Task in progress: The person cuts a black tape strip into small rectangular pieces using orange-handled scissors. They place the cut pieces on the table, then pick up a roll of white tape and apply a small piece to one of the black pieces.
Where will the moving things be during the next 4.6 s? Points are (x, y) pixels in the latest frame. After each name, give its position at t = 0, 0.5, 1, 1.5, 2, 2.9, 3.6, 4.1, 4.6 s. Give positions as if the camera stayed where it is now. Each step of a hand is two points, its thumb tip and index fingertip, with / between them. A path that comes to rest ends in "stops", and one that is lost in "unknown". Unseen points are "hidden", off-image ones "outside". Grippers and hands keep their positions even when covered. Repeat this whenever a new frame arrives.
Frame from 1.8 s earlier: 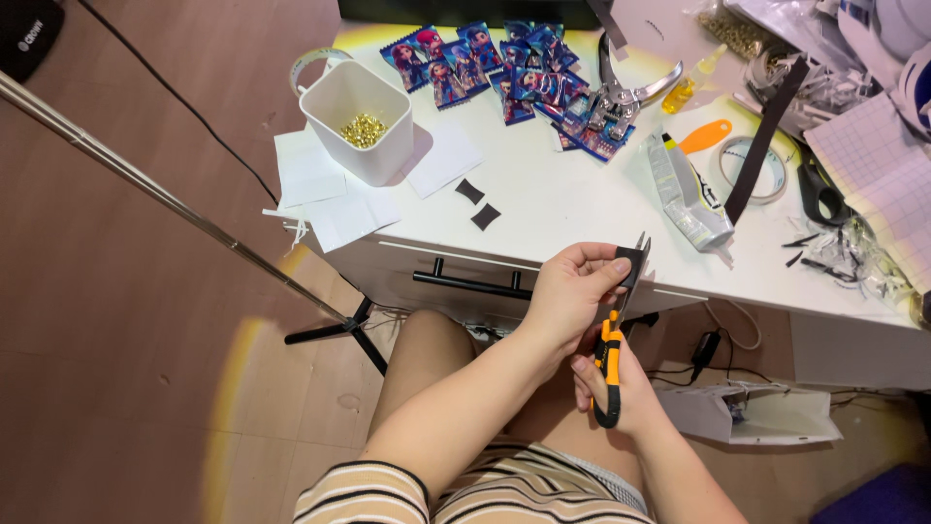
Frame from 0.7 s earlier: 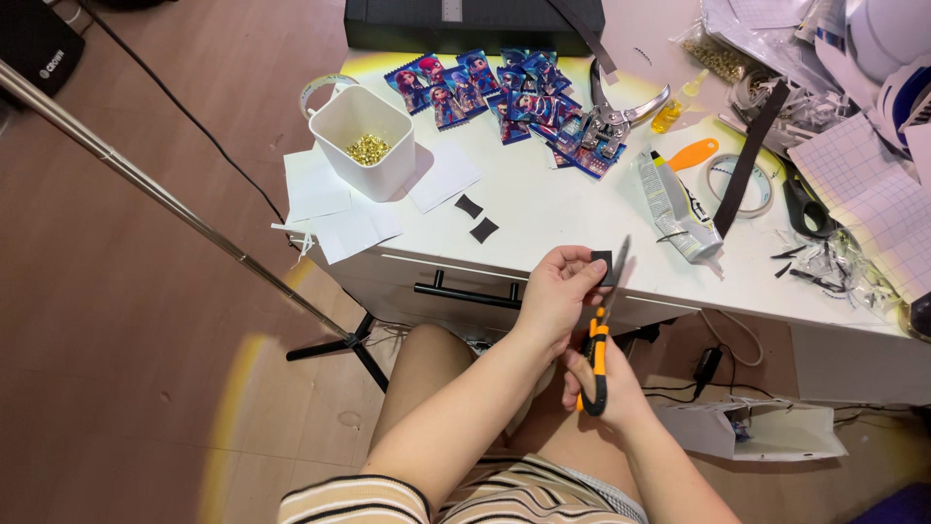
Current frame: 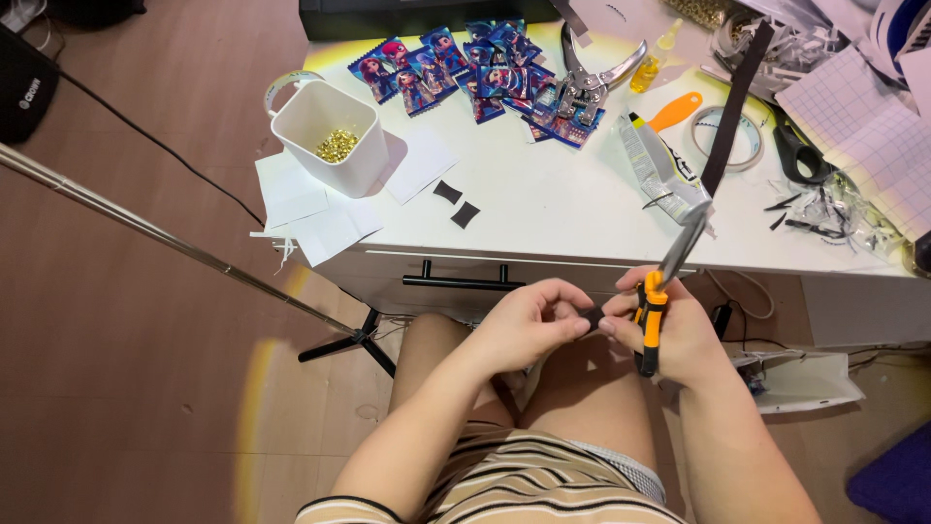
orange-handled scissors: (656, 291) (584, 353) (588, 353) (590, 350) (585, 348) (596, 345) (615, 287) (593, 293) (595, 290)
small black tape piece: (591, 316) (564, 275) (573, 285) (574, 284) (567, 284) (589, 292) (601, 221) (589, 225) (587, 229)
left hand: (585, 331)/(585, 308) (565, 288)/(558, 279) (576, 299)/(565, 298) (578, 297)/(564, 298) (562, 285)/(559, 266) (584, 285)/(582, 284) (594, 214)/(590, 212) (579, 227)/(573, 221) (574, 232)/(566, 233)
right hand: (605, 327)/(622, 287) (572, 413)/(558, 339) (577, 417)/(557, 339) (563, 399)/(566, 371) (566, 397)/(563, 372) (566, 385)/(567, 364) (591, 329)/(583, 308) (564, 337)/(565, 310) (562, 330)/(576, 283)

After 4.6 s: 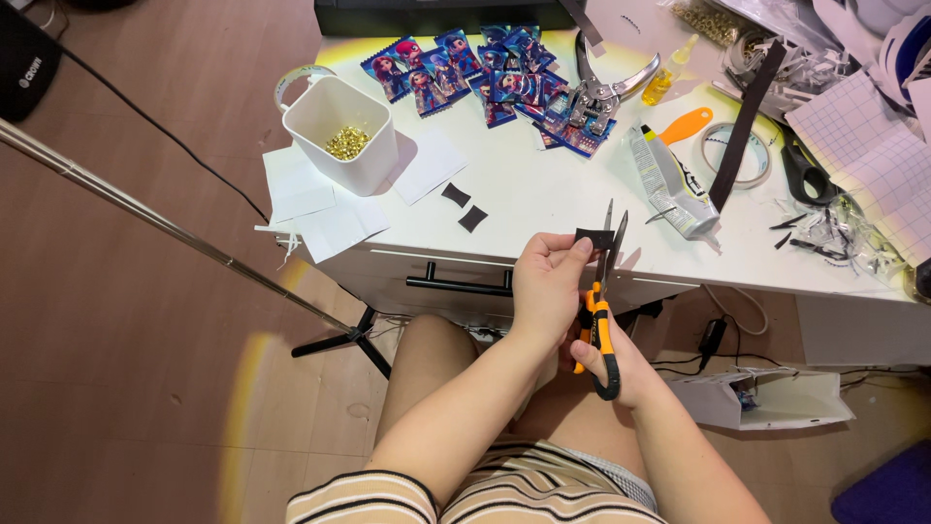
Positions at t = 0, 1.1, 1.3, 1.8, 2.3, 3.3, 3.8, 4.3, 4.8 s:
orange-handled scissors: (598, 300) (597, 290) (602, 304) (682, 321) (699, 329) (763, 322) (737, 314) (679, 268) (655, 234)
small black tape piece: (594, 239) (579, 232) (530, 205) (515, 194) (502, 185) stops
thin black tape trimming: hidden (586, 237) (586, 237) (586, 237) (620, 269) (669, 216) hidden hidden hidden
thin black tape trimming: (660, 213) (660, 213) (660, 213) (660, 213) (660, 213) hidden hidden (685, 196) hidden
left hand: (581, 241)/(573, 241) (571, 234)/(564, 229) (532, 209)/(523, 194) (544, 203)/(549, 200) (597, 276)/(602, 267) (645, 230)/(654, 213) (638, 218)/(642, 224) (683, 204)/(675, 195) (765, 205)/(757, 189)
right hand: (564, 338)/(579, 292) (570, 322)/(572, 313) (573, 345)/(578, 319) (665, 364)/(700, 325) (728, 373)/(721, 320) (793, 378)/(786, 317) (762, 370)/(758, 311) (688, 317)/(695, 282) (788, 250)/(795, 229)

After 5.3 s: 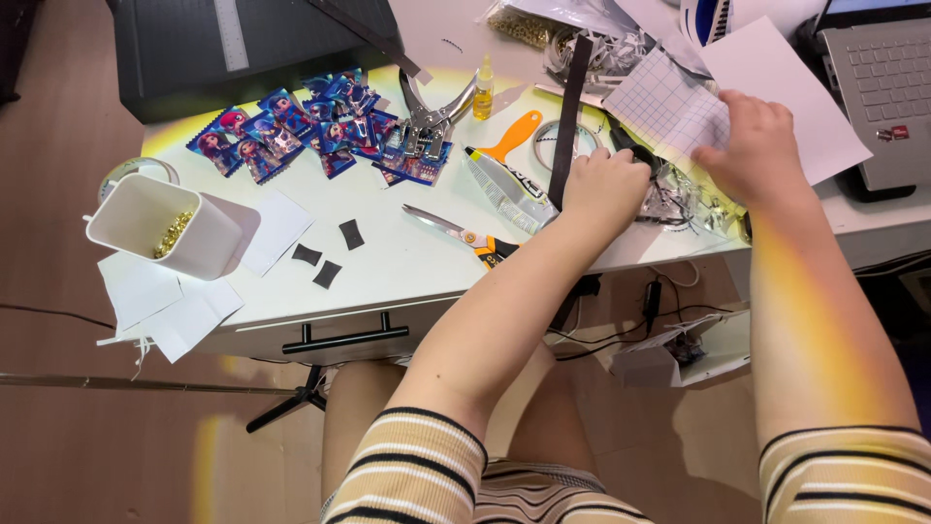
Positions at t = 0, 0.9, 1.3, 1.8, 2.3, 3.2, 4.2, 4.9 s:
orange-handled scissors: (482, 243) (482, 243) (482, 243) (482, 243) (482, 243) (513, 221) (504, 206) (504, 206)
grid-printed backing sheet: (678, 116) (789, 31) (775, 55) outside hidden hidden hidden hidden
white paper sheet: (788, 95) (752, 87) (830, 128) outside (646, 16) hidden hidden hidden
silver glue tube: (511, 192) (511, 192) (511, 192) (511, 192) (511, 192) (495, 171) (482, 165) (482, 165)
left hand: (626, 183)/(634, 185) (497, 206)/(512, 190) (425, 248)/(405, 218) (416, 247)/(400, 217) (416, 247)/(402, 221) (419, 261)/(416, 245) (312, 384)/(321, 378) (326, 371)/(329, 355)
right hand: (697, 149)/(724, 93) (799, 42)/(766, 18) (761, 118)/(758, 120) (643, 20)/outside (529, 56)/outside (487, 217)/(479, 214) (374, 241)/(367, 224) (391, 221)/(385, 213)

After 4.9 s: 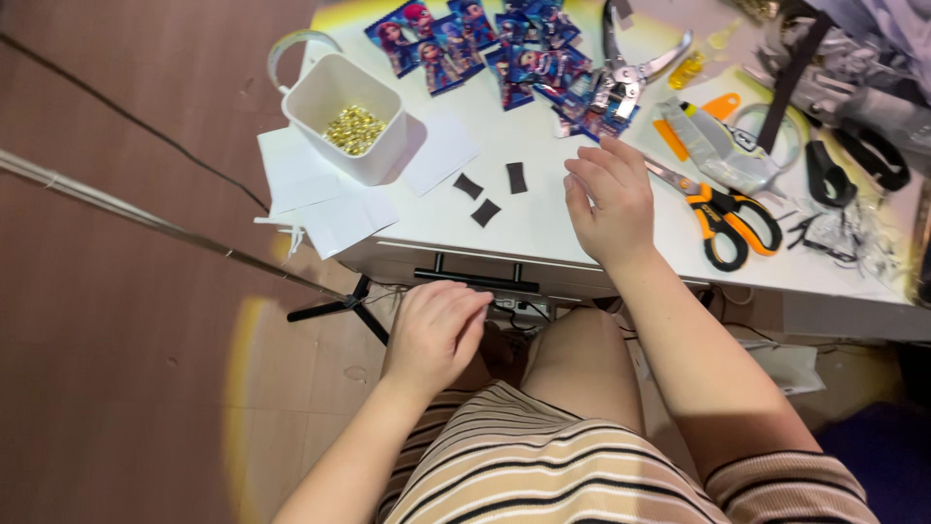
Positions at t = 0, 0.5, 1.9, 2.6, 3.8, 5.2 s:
roll of white tape: (764, 138) (764, 138) (590, 300) (608, 318) (704, 299) (692, 311)
left hand: (484, 312)/(492, 298) (467, 323)/(475, 313) (564, 340)/(553, 283) (574, 347)/(572, 337) (533, 248)/(529, 230) (506, 186)/(521, 177)
right hand: (569, 177)/(567, 166) (791, 184)/(777, 168) (572, 369)/(575, 332) (660, 341)/(602, 328) (639, 330)/(655, 313) (633, 345)/(649, 326)

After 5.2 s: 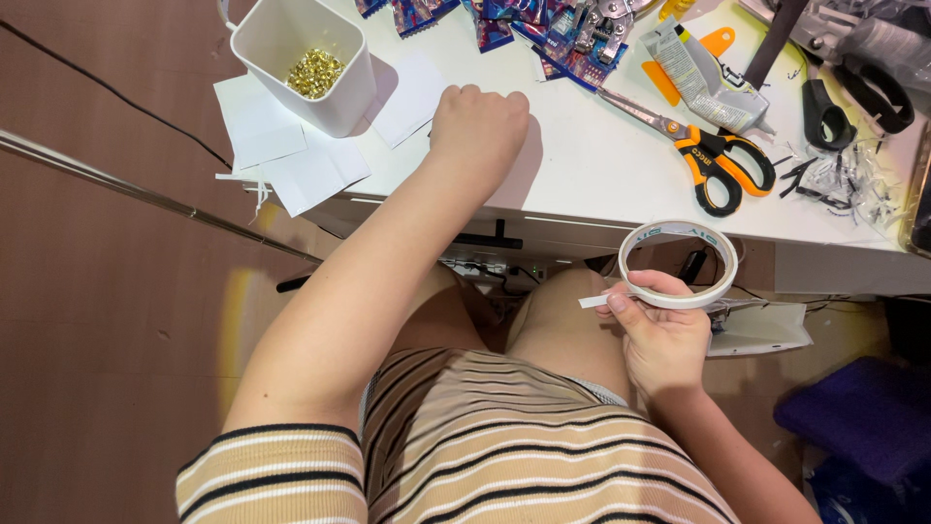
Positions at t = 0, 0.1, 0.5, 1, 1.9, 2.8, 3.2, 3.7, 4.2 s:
small black tape piece: hidden hidden (539, 201) (567, 264) (580, 276) (605, 286) (597, 287) (603, 295) (521, 233)
roll of white tape: (678, 263) (679, 264) (686, 245) (672, 253) (695, 286) (731, 312) (705, 312) (699, 347) (614, 209)
left hand: (483, 136)/(499, 127) (476, 137)/(492, 130) (528, 203)/(554, 191) (515, 246)/(600, 244) (574, 291)/(591, 236) (602, 298)/(616, 279) (604, 291)/(606, 288) (605, 290)/(612, 293) (513, 242)/(525, 219)
right hand: (615, 298)/(632, 278) (616, 298)/(634, 277) (621, 275)/(647, 251) (598, 277)/(627, 261) (603, 280)/(633, 273) (628, 286)/(658, 281) (603, 300)/(629, 300) (605, 299)/(629, 315) (621, 243)/(624, 236)

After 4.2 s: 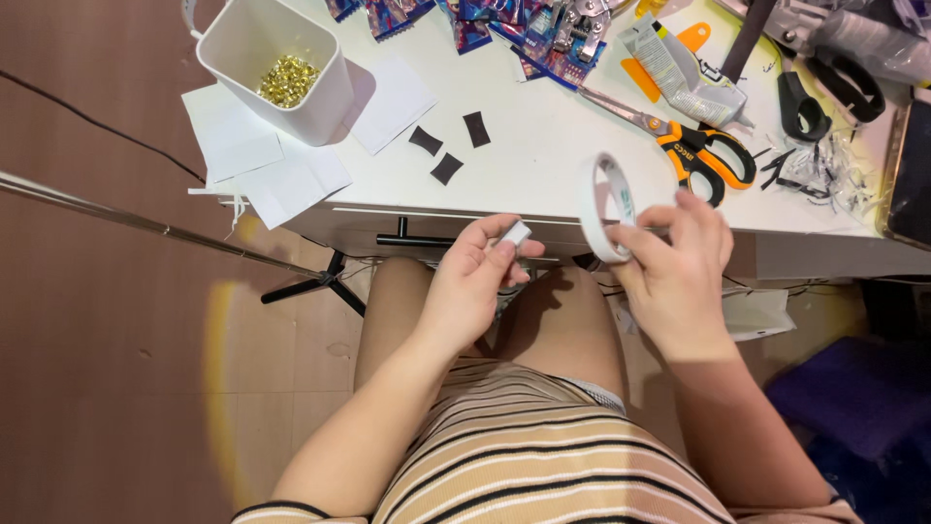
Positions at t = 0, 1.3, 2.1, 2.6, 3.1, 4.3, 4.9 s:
small black tape piece: (515, 236) (580, 295) (570, 266) (567, 277) (570, 280) (571, 225) (556, 206)
roll of white tape: (608, 208) (618, 150) stops
left hand: (508, 246)/(518, 222) (561, 294)/(573, 286) (553, 285)/(560, 279) (553, 301)/(555, 301) (558, 302)/(563, 294) (542, 230)/(544, 238) (531, 220)/(527, 192)
right hand: (616, 242)/(619, 234) (585, 261)/(597, 304) (573, 279)/(569, 272) (576, 294)/(572, 291) (581, 292)/(576, 290) (694, 155)/(679, 145) (576, 204)/(578, 183)

